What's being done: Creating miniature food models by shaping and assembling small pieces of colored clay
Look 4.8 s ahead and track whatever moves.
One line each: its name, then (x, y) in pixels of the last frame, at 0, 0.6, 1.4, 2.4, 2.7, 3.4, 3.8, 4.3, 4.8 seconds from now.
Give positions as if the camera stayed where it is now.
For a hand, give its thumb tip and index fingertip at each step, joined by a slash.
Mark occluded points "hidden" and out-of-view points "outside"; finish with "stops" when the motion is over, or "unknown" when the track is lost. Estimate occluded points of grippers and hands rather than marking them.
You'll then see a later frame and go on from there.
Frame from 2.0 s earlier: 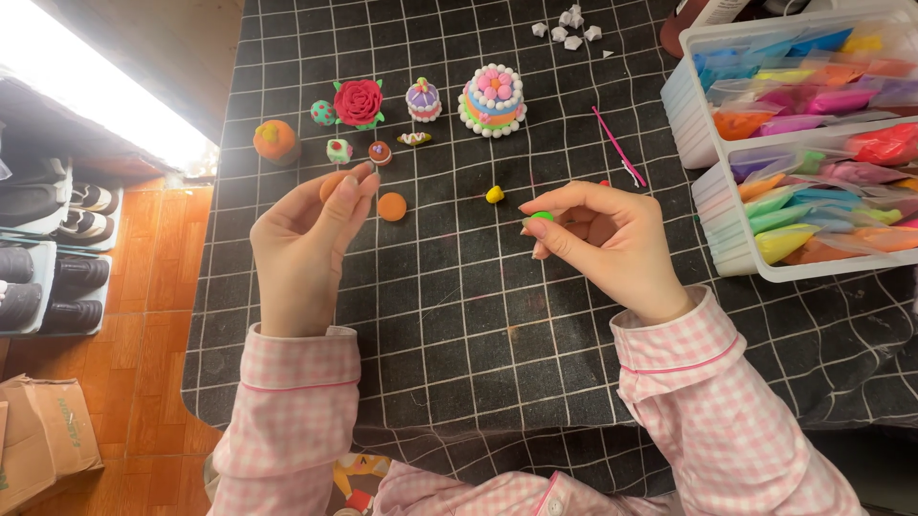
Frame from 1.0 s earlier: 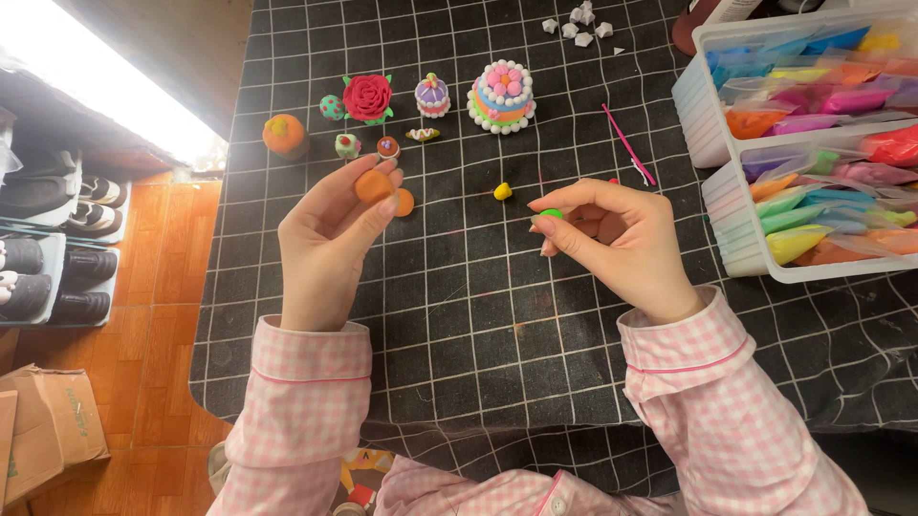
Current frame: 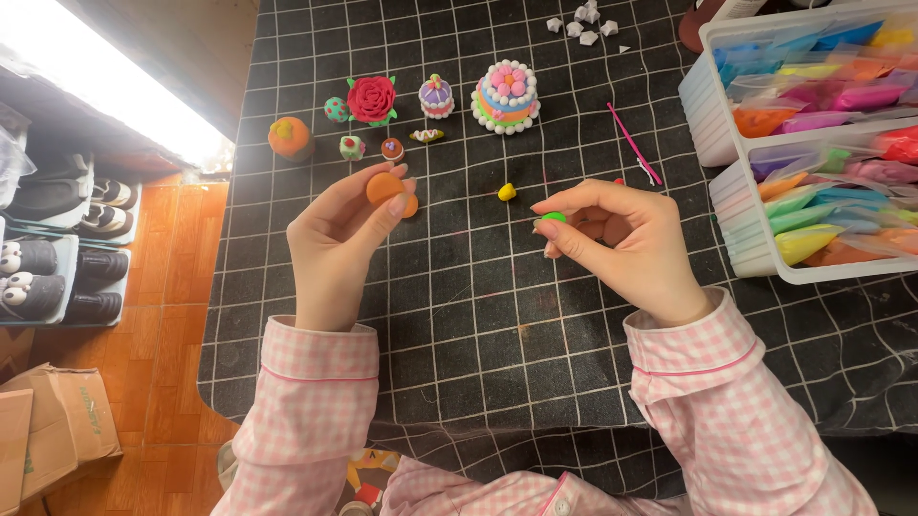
orange clay disc: (384, 189) (370, 189) (360, 194) (359, 185) (360, 192) (356, 213) stops
orange clay disc: (409, 205) (409, 205) (409, 205) (409, 205) (409, 205) (409, 205) (412, 209) (378, 189) (369, 194)
left hand: (409, 200)/(391, 166) (383, 190)/(376, 168) (349, 180)/(360, 168) (353, 176)/(360, 162) (349, 173)/(357, 167) (370, 189)/(358, 175) (422, 214)/(407, 197) (392, 189)/(387, 170) (383, 187)/(379, 171)

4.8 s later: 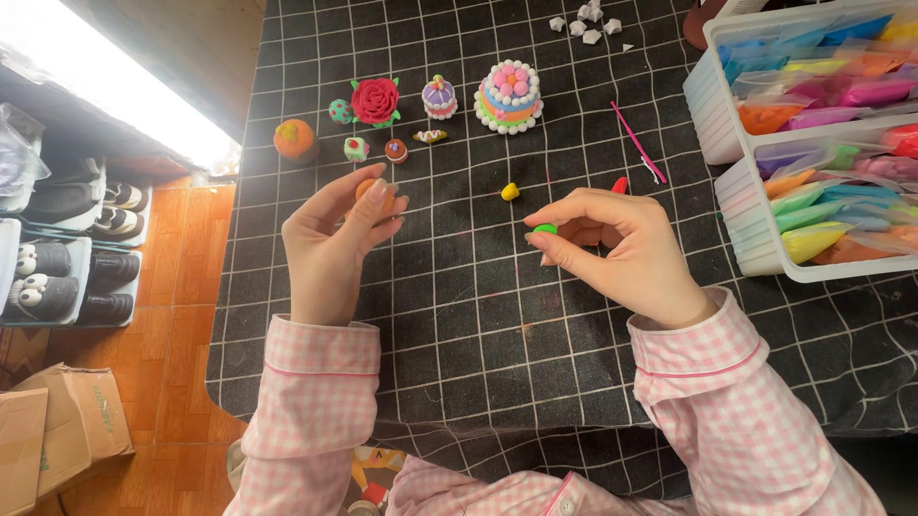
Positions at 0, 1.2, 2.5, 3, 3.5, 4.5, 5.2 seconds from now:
orange clay disc: (372, 193) (394, 204) stops
left hand: (385, 187)/(382, 170) (421, 215)/(392, 185) (343, 190)/(328, 180) (363, 190)/(330, 180) (373, 192)/(330, 181) (399, 190)/(331, 157) (416, 188)/(345, 158)

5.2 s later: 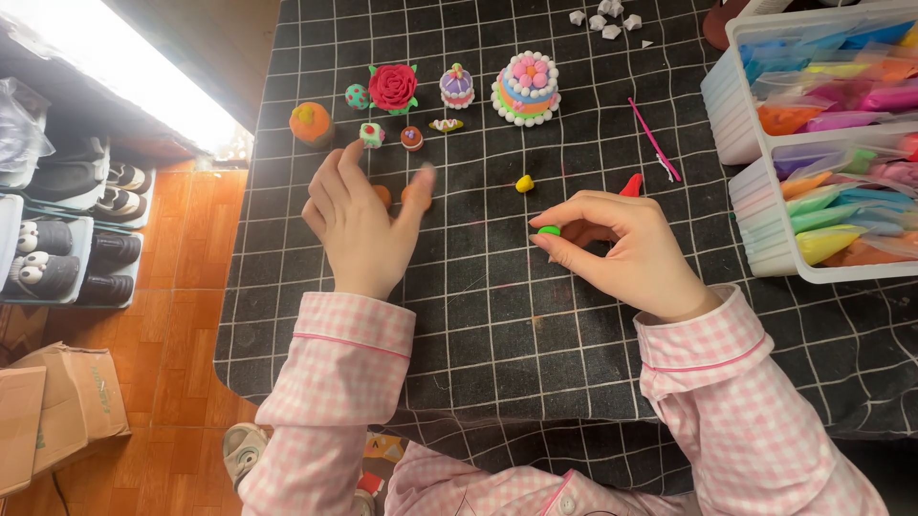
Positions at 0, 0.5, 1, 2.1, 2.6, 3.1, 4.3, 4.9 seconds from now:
orange clay disc: (415, 198) (415, 198) (415, 198) (415, 198) (415, 198) (415, 198) (410, 217) (503, 164)
green clay piece: (549, 231) (550, 231) (553, 229) (548, 232) (545, 232) (547, 231) (548, 228) (596, 167)
left hand: (430, 178)/(360, 144) (413, 170)/(343, 142) (429, 201)/(383, 169) (470, 228)/(446, 180) (465, 217)/(440, 166) (470, 218)/(419, 155) (438, 220)/(411, 214) (480, 148)/(525, 152)
right hand: (542, 241)/(532, 222) (542, 242)/(534, 224) (542, 239)/(536, 221) (539, 241)/(529, 226) (537, 242)/(529, 227) (539, 240)/(529, 224) (538, 240)/(532, 226) (585, 179)/(584, 152)

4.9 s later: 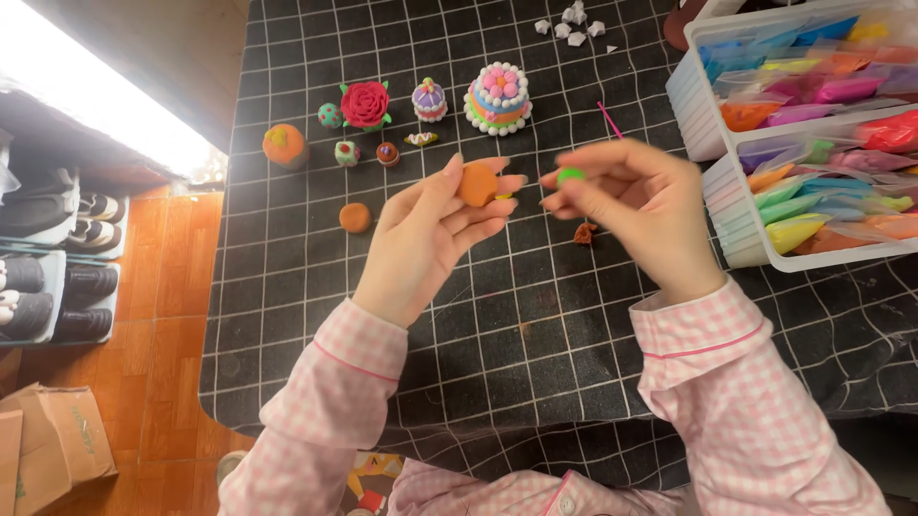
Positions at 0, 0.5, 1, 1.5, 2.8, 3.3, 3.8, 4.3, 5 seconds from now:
orange clay disc: (478, 185) (476, 159) (484, 162) (477, 164) (481, 172) (483, 175) (492, 170) (494, 173) (500, 172)
green clay piece: (571, 176) (567, 126) (567, 154) (572, 157) (577, 160) (562, 172) (540, 179) (529, 185) (522, 187)
left hand: (456, 165)/(500, 165) (460, 148)/(505, 150) (505, 183)/(503, 152) (508, 180)/(508, 159) (511, 184)/(509, 163) (503, 179)/(509, 163) (492, 171)/(508, 154) (499, 174)/(516, 157) (505, 181)/(523, 160)
right hand: (562, 188)/(559, 162) (581, 120)/(554, 110) (556, 159)/(551, 137) (556, 164)/(557, 153) (562, 163)/(558, 160) (566, 157)/(557, 162) (543, 174)/(544, 163) (534, 183)/(539, 171) (529, 184)/(537, 172)

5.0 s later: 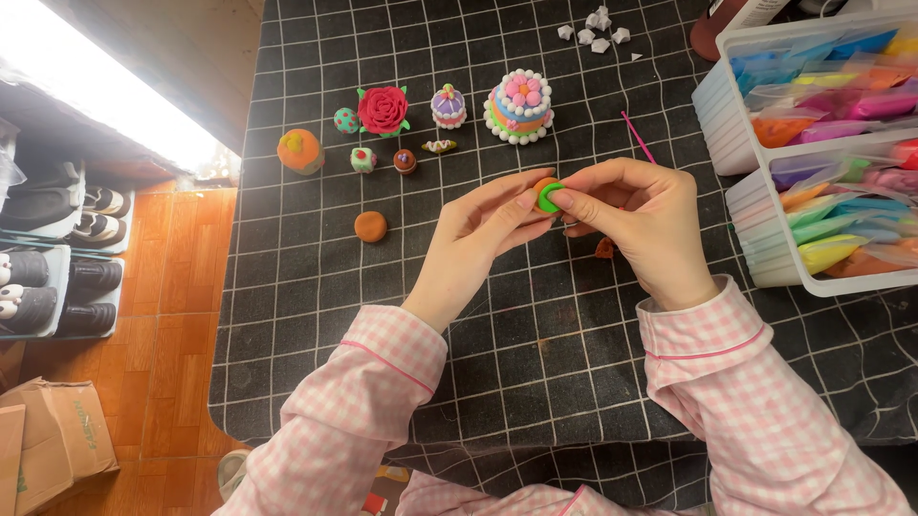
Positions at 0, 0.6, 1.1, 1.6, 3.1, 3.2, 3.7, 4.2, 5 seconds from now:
orange clay disc: (544, 189) (542, 189) (544, 191) (550, 199) (541, 217) (544, 211) (547, 202) (500, 179) (481, 154)
green clay piece: (549, 198) (546, 200) (549, 201) (557, 209) (550, 221) (553, 214) (551, 203) (502, 176) (486, 147)
yellow clay piece: hidden hidden hidden hidden hidden hidden hidden (525, 202) (578, 180)
left hand: (534, 192)/(551, 170) (551, 203)/(548, 167) (553, 201)/(550, 169) (560, 220)/(558, 176) (564, 239)/(562, 192) (564, 235)/(560, 187) (539, 196)/(549, 179) (496, 167)/(511, 154) (451, 145)/(489, 145)
right hand: (556, 194)/(564, 182) (561, 201)/(571, 182) (556, 209)/(559, 185) (570, 191)/(565, 191) (544, 203)/(544, 209) (554, 189)/(548, 209) (575, 171)/(561, 194) (598, 156)/(588, 170) (561, 186)/(571, 168)

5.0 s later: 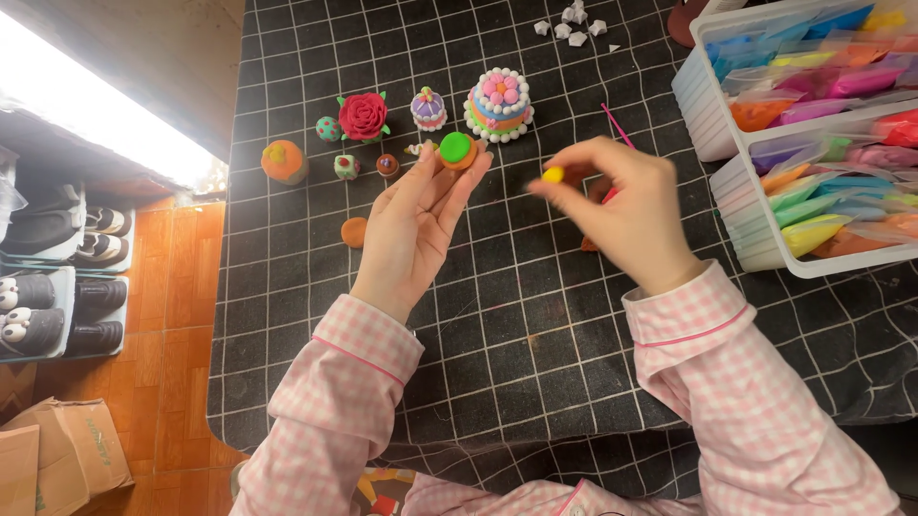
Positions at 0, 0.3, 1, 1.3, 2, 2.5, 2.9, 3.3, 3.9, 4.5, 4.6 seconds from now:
orange clay disc: (458, 155) (462, 157) (476, 161) (463, 170) (481, 207) (480, 214) hidden hidden hidden hidden hidden
green clay piece: (455, 148) (459, 150) (471, 155) (457, 166) (484, 202) (475, 206) (475, 206) (475, 206) (475, 206) hidden hidden
yellow clay piece: (552, 175) (635, 127) (615, 129) (607, 141) (592, 167) (566, 170) (545, 198) (526, 223) (494, 205) (487, 193) (490, 190)
left hand: (425, 148)/(465, 145) (422, 144)/(459, 147) (426, 144)/(480, 152) (446, 152)/(479, 158) (503, 211)/(480, 191) (507, 234)/(481, 178) (538, 236)/(530, 190) (541, 231)/(537, 209) (503, 201)/(505, 208) (509, 190)/(509, 191) (510, 191)/(511, 191)
right hand: (539, 181)/(546, 163) (608, 132)/(626, 112) (608, 131)/(596, 119) (604, 129)/(591, 125) (561, 179)/(580, 161) (550, 182)/(552, 161) (519, 212)/(524, 208) (526, 209)/(527, 231) (537, 187)/(527, 220) (543, 175)/(536, 211) (544, 175)/(537, 211)

